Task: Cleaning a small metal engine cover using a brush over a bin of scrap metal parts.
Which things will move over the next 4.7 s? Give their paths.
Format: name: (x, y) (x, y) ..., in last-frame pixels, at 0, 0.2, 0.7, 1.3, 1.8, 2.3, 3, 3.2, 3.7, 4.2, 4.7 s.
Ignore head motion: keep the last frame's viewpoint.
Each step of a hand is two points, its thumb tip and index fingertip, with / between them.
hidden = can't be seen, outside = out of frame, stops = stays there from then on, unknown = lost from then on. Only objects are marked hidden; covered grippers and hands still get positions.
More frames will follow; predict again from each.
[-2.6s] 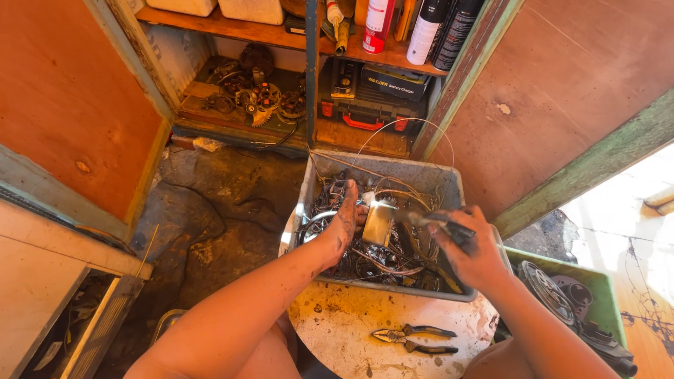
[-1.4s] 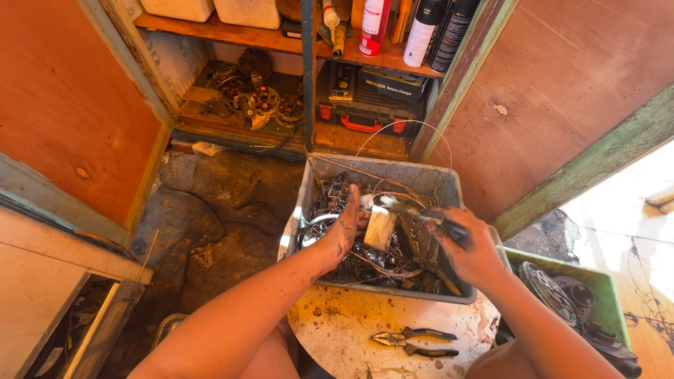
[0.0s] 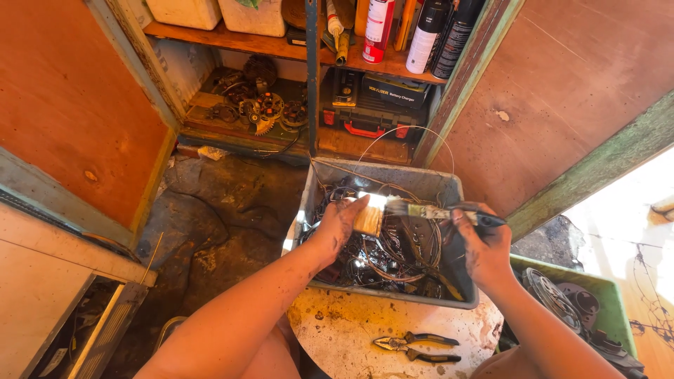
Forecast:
small silver metal engine cover: (371, 215) (373, 214) (371, 207) (367, 203) (371, 206) (376, 214) (380, 219) (386, 224) (413, 225) (444, 212) (430, 211)
black-handled paintbrush: (442, 214) (441, 211) (428, 226) (421, 242) (431, 236) (420, 254) (422, 235) (436, 213) (428, 205) hidden hidden
left hand: (350, 185)/(354, 198) (365, 203)/(361, 203) (367, 207)/(362, 205) (362, 201)/(357, 201) (364, 198)/(351, 200) (352, 183)/(366, 205) (369, 185)/(374, 205) (371, 188)/(385, 204) (381, 187)/(401, 211) (364, 174)/(404, 201) (434, 232)/(423, 241)
right hand: (452, 211)/(447, 209) (449, 210)/(445, 208) (433, 229)/(424, 231) (431, 242)/(422, 247) (443, 241)/(434, 242) (421, 255)/(417, 261) (434, 244)/(422, 242) (440, 236)/(429, 228) (415, 230)/(430, 216) (437, 205)/(445, 205) (437, 199)/(429, 209)

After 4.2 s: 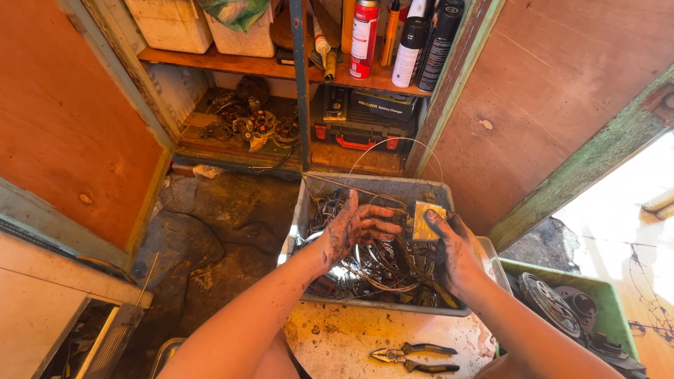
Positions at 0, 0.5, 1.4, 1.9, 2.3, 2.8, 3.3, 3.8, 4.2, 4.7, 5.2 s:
small silver metal engine cover: (428, 222) (415, 222) (374, 231) (370, 228) (370, 231) (367, 224) (356, 213) (355, 210) (354, 207) (363, 204) (357, 204)
black-handled paintbrush: hidden hidden (419, 238) (420, 240) (411, 231) (418, 239) (422, 232) (422, 240) (422, 237) (432, 226) (424, 225)
left hand: (350, 188)/(391, 212) (419, 242)/(409, 251) (347, 194)/(365, 219) (342, 190)/(359, 213) (340, 190)/(354, 207) (336, 188)/(348, 207) (339, 195)/(344, 206) (350, 205)/(346, 208) (346, 218)/(351, 214) (342, 194)/(349, 199) (336, 195)/(346, 208)
right hand: (420, 216)/(430, 215) (418, 210)/(416, 219) (435, 247)/(416, 241) (434, 245)/(417, 245) (427, 239)/(411, 241) (430, 241)/(417, 243) (436, 220)/(415, 227) (439, 227)/(425, 232) (437, 226)/(423, 230) (458, 217)/(437, 222) (438, 219)/(421, 225)

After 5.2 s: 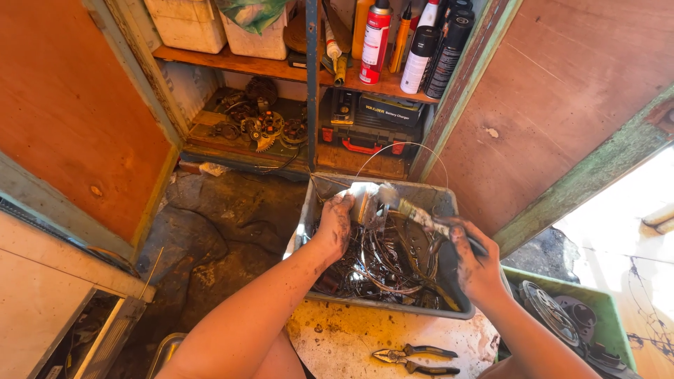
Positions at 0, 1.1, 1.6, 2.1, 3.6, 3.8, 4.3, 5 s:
small silver metal engine cover: (364, 203) (371, 210) (358, 200) (363, 201) (367, 201) (366, 202) (401, 225) (379, 231)
black-handled paintbrush: (434, 223) (443, 216) (426, 232) (411, 235) (430, 236) (437, 240) (489, 266) (472, 217)
left hand: (344, 194)/(353, 207) (364, 193)/(357, 214) (353, 188)/(347, 208) (349, 186)/(342, 204) (351, 187)/(343, 201) (356, 194)/(351, 200) (396, 207)/(394, 212) (391, 197)/(387, 217)
right hand: (448, 217)/(431, 223) (459, 222)/(447, 234) (440, 238)/(425, 240) (426, 249)/(414, 248) (433, 247)/(424, 241) (436, 247)/(432, 248) (484, 257)/(486, 270) (480, 204)/(472, 214)

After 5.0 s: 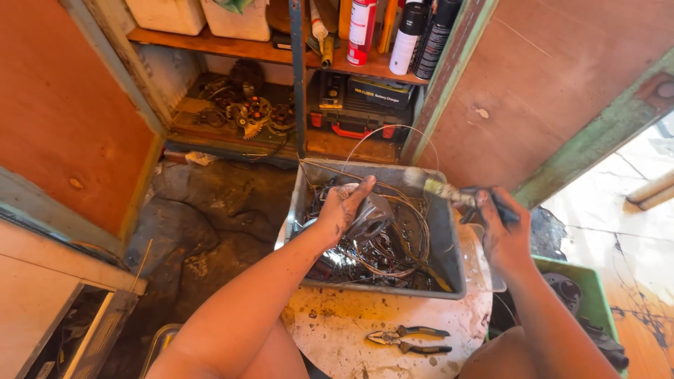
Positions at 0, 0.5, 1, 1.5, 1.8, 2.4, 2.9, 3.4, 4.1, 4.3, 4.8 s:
small silver metal engine cover: (368, 215) (359, 199) (365, 196) (365, 200) (366, 200) (364, 196) (363, 190) (364, 190) (365, 191) (361, 192) (366, 194)
black-handled paintbrush: (460, 197) (428, 213) (414, 230) (411, 214) (411, 211) (412, 218) (420, 226) (426, 219) (411, 233) (417, 231) (427, 225)
left hand: (379, 179)/(376, 200) (356, 166)/(361, 185) (342, 174)/(348, 165) (343, 172)/(351, 169) (346, 165)/(351, 177) (343, 164)/(348, 184) (336, 167)/(343, 180) (340, 164)/(351, 178) (342, 162)/(340, 177) (345, 167)/(348, 169) (363, 172)/(365, 180)
right hand: (468, 183)/(460, 194) (447, 211)/(444, 219) (422, 234)/(411, 232) (415, 225)/(407, 214) (419, 222)/(407, 217) (422, 225)/(409, 223) (428, 224)/(419, 233) (432, 216)/(431, 232) (410, 233)/(408, 240) (429, 226)/(428, 238) (450, 213)/(431, 225)

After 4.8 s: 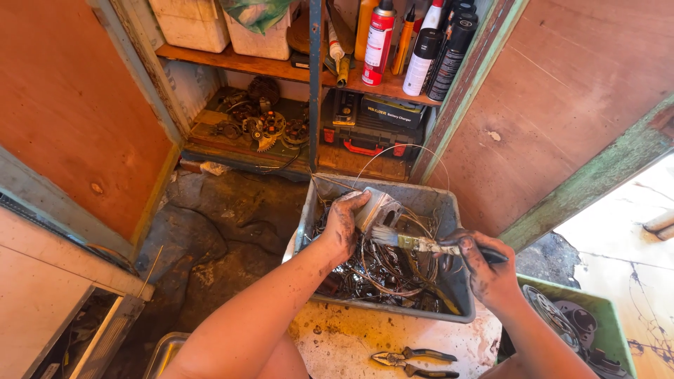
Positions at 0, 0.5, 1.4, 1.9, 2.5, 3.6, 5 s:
small silver metal engine cover: (377, 213) (377, 217) (379, 287) (368, 290) (389, 292) (392, 230) (392, 223)
black-handled paintbrush: (438, 246) (458, 218) (484, 258) (485, 258) (507, 223) (429, 243) (429, 250)
left hand: (376, 191)/(377, 198) (379, 200)/(380, 209) (401, 280)/(380, 277) (382, 288)/(369, 281) (383, 300)/(388, 277) (390, 249)/(389, 224) (395, 245)/(388, 212)
right hand: (461, 236)/(442, 246) (484, 203)/(463, 212) (477, 243)/(481, 256) (486, 246)/(482, 255) (511, 211)/(502, 217) (426, 251)/(422, 243) (422, 252)/(422, 248)

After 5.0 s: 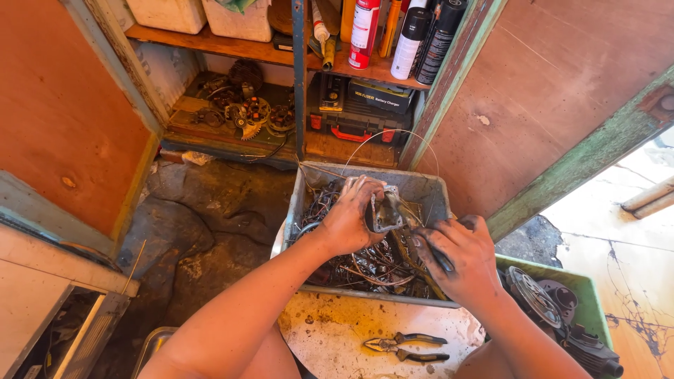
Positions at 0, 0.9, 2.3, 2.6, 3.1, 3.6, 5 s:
black-handled paintbrush: (422, 238) (404, 248) (430, 240) (437, 227) (431, 241) (435, 235) (434, 229)
left hand: (387, 234)/(379, 200) (374, 238)/(384, 203) (373, 238)/(393, 212) (391, 239)/(378, 195) (386, 235)/(378, 191) (382, 226)/(366, 188) (385, 231)/(374, 198)
right hand: (415, 240)/(415, 236) (393, 253)/(395, 246) (426, 235)/(425, 250) (457, 231)/(449, 252) (446, 232)/(447, 251) (455, 221)/(452, 237) (445, 228)/(444, 241)

